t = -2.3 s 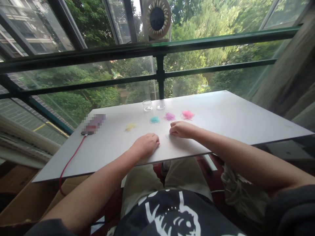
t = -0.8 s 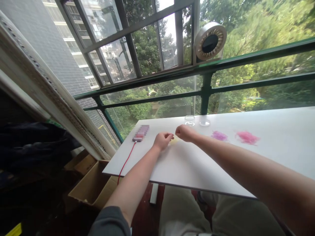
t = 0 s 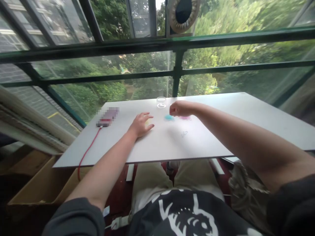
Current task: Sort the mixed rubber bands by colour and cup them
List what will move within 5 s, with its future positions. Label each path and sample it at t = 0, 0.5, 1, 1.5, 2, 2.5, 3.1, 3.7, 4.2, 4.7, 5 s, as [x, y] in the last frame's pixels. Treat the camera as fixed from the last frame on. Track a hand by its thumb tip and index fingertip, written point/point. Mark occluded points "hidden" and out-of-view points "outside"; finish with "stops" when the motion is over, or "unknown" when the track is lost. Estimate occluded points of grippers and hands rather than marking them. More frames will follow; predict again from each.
left hand: [153, 126]/[153, 118] [183, 137]/[182, 135] [180, 133]/[180, 134] [176, 130]/[176, 131] [178, 133]/[178, 133] [173, 126]/[173, 127] [166, 118]/[165, 118] [150, 113]/[148, 109] [153, 125]/[153, 117] [149, 122]/[148, 124] [147, 122]/[147, 125]
right hand: [174, 115]/[172, 116] [189, 133]/[186, 133] [183, 137]/[182, 133] [186, 127]/[183, 128] [185, 131]/[185, 132] [190, 131]/[184, 128] [185, 133]/[183, 133] [176, 117]/[175, 118] [171, 106]/[173, 110] [168, 104]/[167, 103] [165, 106]/[163, 107]

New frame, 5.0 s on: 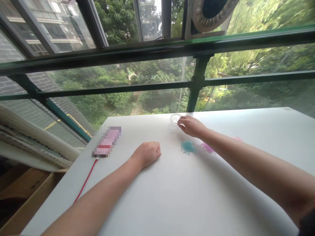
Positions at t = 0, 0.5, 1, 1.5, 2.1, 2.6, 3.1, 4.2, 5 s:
clear plastic cup: [176, 120] [165, 146] [164, 153] [165, 155] [165, 159] [167, 157] [167, 155] [164, 151] [166, 151]
bunch of teal rubber bands: [188, 147] [188, 147] [188, 147] [188, 147] [188, 147] [188, 147] [188, 147] [182, 147] [190, 138]
left hand: [156, 149]/[156, 152] [146, 116]/[146, 124] [168, 130]/[167, 138] [169, 139]/[168, 146] [168, 145]/[167, 149] [169, 150]/[166, 154] [170, 146]/[172, 151] [168, 164]/[168, 143] [168, 164]/[169, 144]
right hand: [180, 125]/[177, 126] [173, 149]/[169, 148] [169, 160]/[167, 160] [170, 161]/[167, 161] [170, 162]/[170, 164] [173, 161]/[171, 162] [175, 159]/[171, 161] [178, 153]/[179, 147] [180, 150]/[187, 154]

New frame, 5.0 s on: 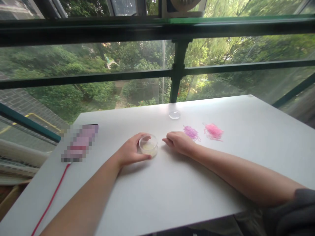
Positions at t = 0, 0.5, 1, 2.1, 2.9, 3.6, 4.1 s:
clear plastic cup: [148, 146] [150, 145] [155, 144] [156, 141] stops
bunch of yellow rubber bands: [148, 149] [150, 147] [153, 148] stops
bunch of teal rubber bands: [171, 130] [177, 123] [159, 125] [158, 124] [157, 129] [156, 132] [157, 132]
left hand: [151, 158]/[151, 138] [154, 157]/[153, 137] [162, 157]/[155, 137] [162, 150]/[155, 135] [160, 149]/[154, 130] stops
right hand: [163, 142]/[170, 146] [174, 107]/[181, 119] [158, 106]/[162, 120] [154, 108]/[157, 122] [151, 114]/[156, 127] [149, 116]/[156, 128] [152, 114]/[154, 128]

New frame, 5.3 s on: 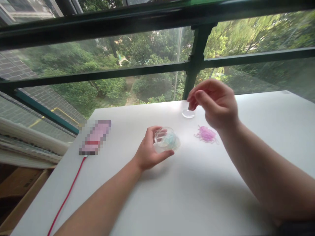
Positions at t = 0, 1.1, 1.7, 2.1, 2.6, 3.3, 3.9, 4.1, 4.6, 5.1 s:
clear plastic cup: [165, 140] [165, 139] [170, 146] [169, 147] [170, 147] [173, 150] [171, 146] [168, 145] stops
bunch of teal rubber bands: [169, 140] [166, 142] [171, 149] [169, 149] [169, 149] [172, 151] [171, 149] [168, 147] [166, 146] [167, 145]
bunch of purple rubber bands: [206, 134] [202, 136] [204, 137] [207, 135] [207, 140] [223, 115] [177, 127] [172, 125] [166, 124] [164, 124]
left hand: [171, 153]/[161, 130] [172, 154]/[161, 128] [173, 159]/[169, 135] [171, 158]/[168, 135] [172, 158]/[169, 136] [175, 161]/[172, 138] [176, 160]/[169, 135] [175, 157]/[168, 134] [173, 155]/[165, 134] [171, 152]/[165, 133]
right hand: [193, 93]/[191, 97] [199, 138]/[196, 135] [199, 136]/[196, 136] [205, 141]/[198, 128] [204, 138]/[207, 142] [222, 102]/[231, 113] [172, 117]/[178, 128] [168, 117]/[174, 127] [163, 115]/[169, 126] [163, 115]/[168, 127]

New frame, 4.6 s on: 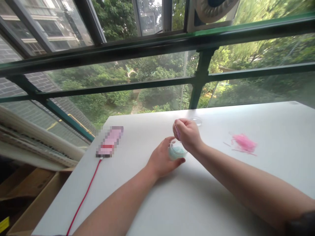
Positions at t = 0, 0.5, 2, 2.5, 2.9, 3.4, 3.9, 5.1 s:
clear plastic cup: [177, 150] [178, 150] [183, 155] stops
bunch of purple rubber bands: [178, 131] [178, 130] [284, 139] [288, 135] [291, 137] [291, 138] [286, 138] [192, 135]
single purple rubber band: [227, 144] [227, 144] [227, 144] [228, 142] [228, 142] hidden hidden [168, 149]
left hand: [184, 160]/[177, 140] [183, 158]/[176, 139] [217, 140]/[216, 134] [227, 131]/[226, 132] [224, 139]/[222, 140] [228, 144]/[231, 143] [230, 148]/[228, 147] [170, 149]/[169, 150]
right hand: [176, 123]/[181, 133] [176, 123]/[180, 133] [281, 125]/[292, 138] [287, 123]/[294, 133] [290, 123]/[297, 134] [288, 124]/[297, 135] [280, 132]/[298, 137] [189, 122]/[196, 132]

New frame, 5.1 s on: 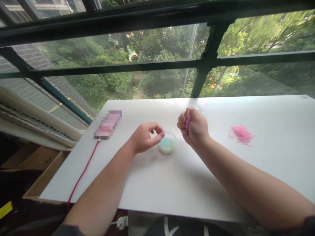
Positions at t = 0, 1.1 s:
bunch of purple rubber bands: [188, 122] [170, 129]
left hand: [164, 135]/[163, 136] [160, 141]/[162, 138]
right hand: [186, 109]/[192, 119] [163, 126]/[168, 134]

